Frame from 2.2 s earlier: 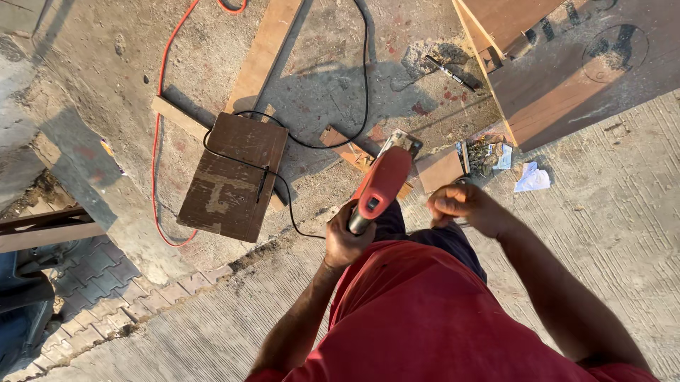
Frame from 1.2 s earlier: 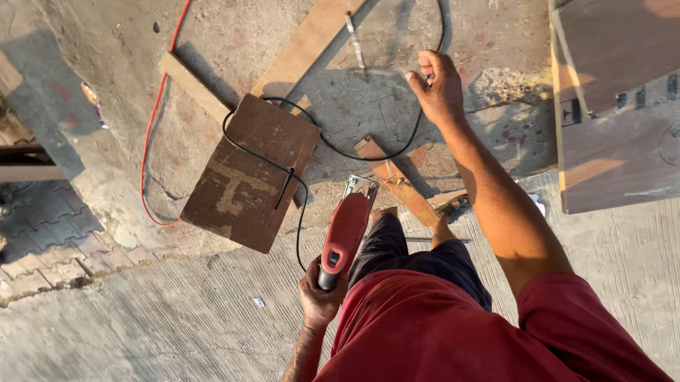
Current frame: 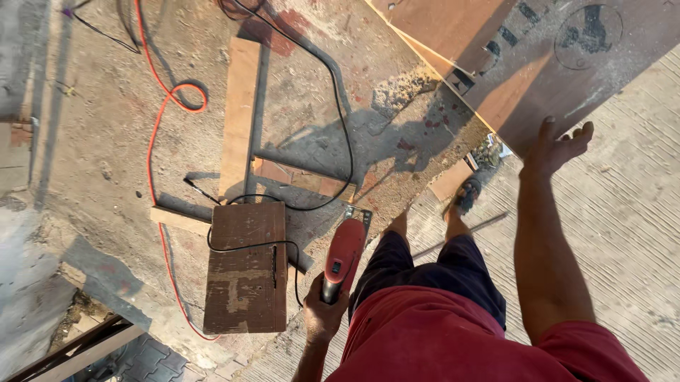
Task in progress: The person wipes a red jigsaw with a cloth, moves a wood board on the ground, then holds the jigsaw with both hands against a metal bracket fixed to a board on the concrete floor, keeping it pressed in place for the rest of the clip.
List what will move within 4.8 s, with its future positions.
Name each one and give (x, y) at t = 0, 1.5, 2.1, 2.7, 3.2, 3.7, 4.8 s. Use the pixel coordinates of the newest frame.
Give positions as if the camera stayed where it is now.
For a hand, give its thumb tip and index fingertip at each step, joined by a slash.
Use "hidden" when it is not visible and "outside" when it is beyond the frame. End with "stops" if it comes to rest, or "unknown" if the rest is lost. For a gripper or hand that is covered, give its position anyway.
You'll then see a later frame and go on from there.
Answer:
red jigsaw: (344, 253) (344, 277) (383, 255) (409, 244) (434, 364) outside (449, 234)
plywood board with round logo: (579, 62) (512, 206) (526, 166) (534, 173) stops
left hand: (344, 293)/(329, 273) (332, 318)/(327, 300) (366, 295)/(362, 270) (387, 279)/(387, 257) outside outside (421, 259)/(419, 245)
right hand: (551, 101)/(598, 105) (483, 231)/(490, 232) (500, 180)/(518, 180) (489, 251)/(508, 242) (527, 302)/(535, 292) (457, 292)/(460, 278) (434, 267)/(437, 251)

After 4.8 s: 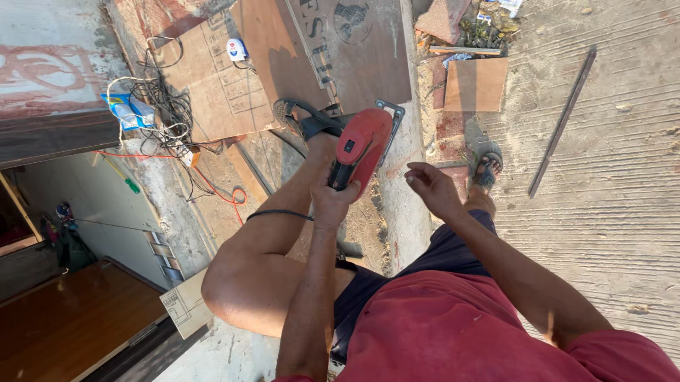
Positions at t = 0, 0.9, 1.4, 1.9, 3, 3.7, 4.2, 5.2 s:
red jigsaw: (362, 143) (420, 151) (392, 105) (421, 97) (471, 154) (370, 177) (385, 176) (391, 177)
left hand: (356, 179)/(348, 170) (320, 223)/(328, 183) (257, 150)/(259, 149) (289, 69)/(289, 50) (420, 181)/(425, 168) (371, 216)/(363, 193) (368, 213)/(362, 186) (372, 207)/(367, 181)
right hand: (407, 175)/(407, 161) (415, 166)/(418, 150) (379, 130)/(387, 108) (412, 118)/(420, 97) (448, 193)/(451, 182) (352, 211)/(361, 190) (364, 218)/(375, 197) (364, 216)/(380, 196)

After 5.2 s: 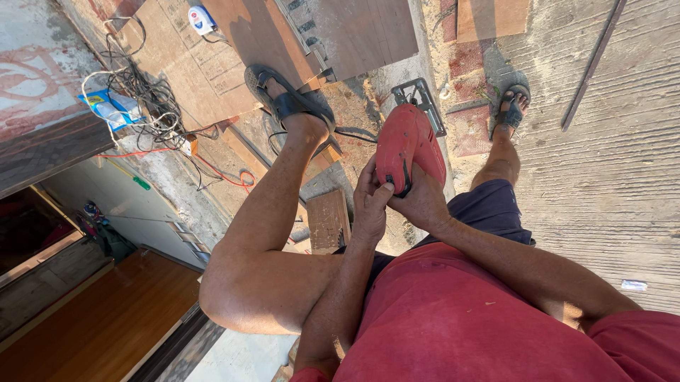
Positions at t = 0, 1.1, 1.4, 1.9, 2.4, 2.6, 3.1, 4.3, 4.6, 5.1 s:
red jigsaw: (406, 146) (392, 142) (381, 135) (371, 119) (373, 120) (374, 118) stops
left hand: (389, 186)/(380, 155) (368, 177)/(365, 152) (350, 183)/(355, 154) (332, 168)/(348, 144) (333, 166)/(350, 145) (334, 165)/(350, 142) (333, 169)/(348, 147) (338, 167)/(356, 146) stops
right hand: (381, 195)/(396, 169) (363, 185)/(382, 165) (352, 179)/(369, 157) (343, 159)/(364, 138) (343, 157)/(362, 137) (343, 153)/(362, 133) (343, 158)/(364, 134) (349, 154)/(367, 127) stops

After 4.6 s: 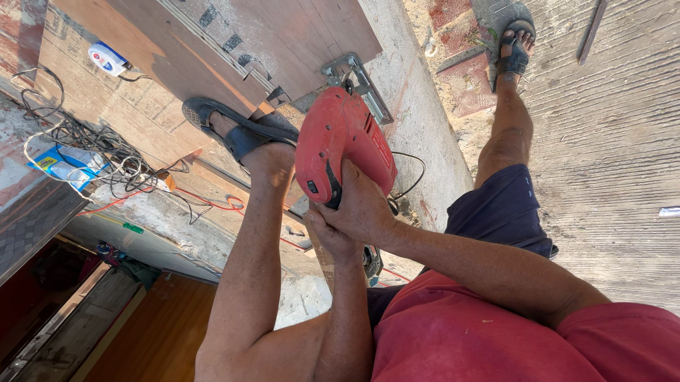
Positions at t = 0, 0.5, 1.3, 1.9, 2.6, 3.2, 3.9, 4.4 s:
left hand: (303, 213)/(320, 175) (309, 214)/(325, 178) (309, 210)/(331, 176) (311, 209)/(333, 178) (311, 209)/(332, 178) (313, 206)/(332, 180) (312, 202)/(329, 180) (313, 200)/(327, 178)

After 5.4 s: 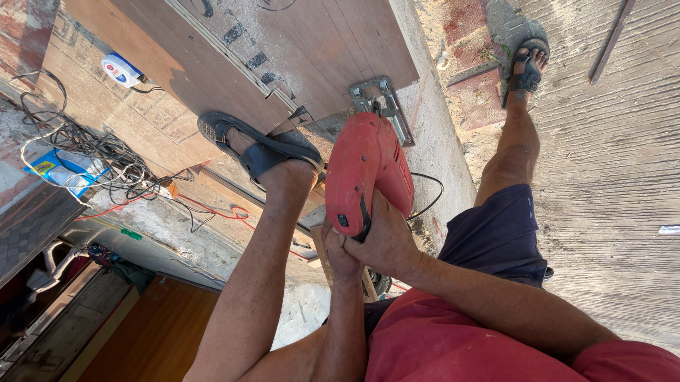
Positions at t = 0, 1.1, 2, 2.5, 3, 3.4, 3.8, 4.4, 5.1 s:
left hand: (337, 223)/(351, 203) (340, 220)/(350, 207) (343, 216)/(353, 208) (371, 247)/(359, 216) (394, 234)/(366, 215) (390, 232)/(370, 212) (388, 233)/(372, 214) (387, 234)/(368, 213) (387, 236)/(367, 213)

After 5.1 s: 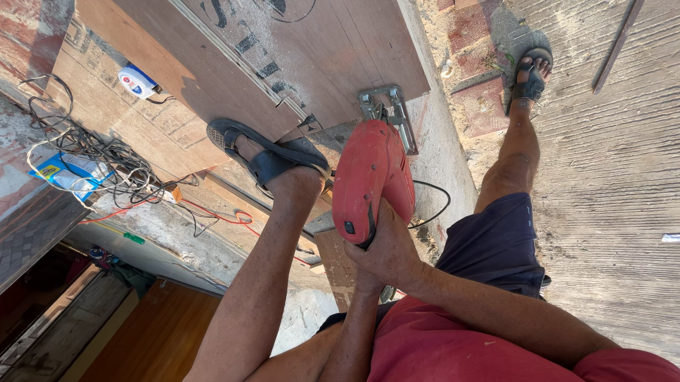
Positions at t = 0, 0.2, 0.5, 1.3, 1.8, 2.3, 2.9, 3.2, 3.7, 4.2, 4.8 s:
red jigsaw: (371, 177) (370, 178) (367, 179) (362, 175) (363, 173) (361, 174) stops
left hand: (395, 243)/(374, 219) (396, 244)/(374, 218) (391, 244)/(373, 218) (385, 240)/(365, 214) (385, 243)/(366, 216) (387, 241)/(368, 213) (374, 234)/(366, 215) stops
right hand: (348, 240)/(362, 197) (345, 238)/(358, 198) (342, 239)/(356, 198) (338, 232)/(355, 190) (336, 235)/(352, 194) (335, 232)/(350, 191) (332, 233)/(348, 192) stops

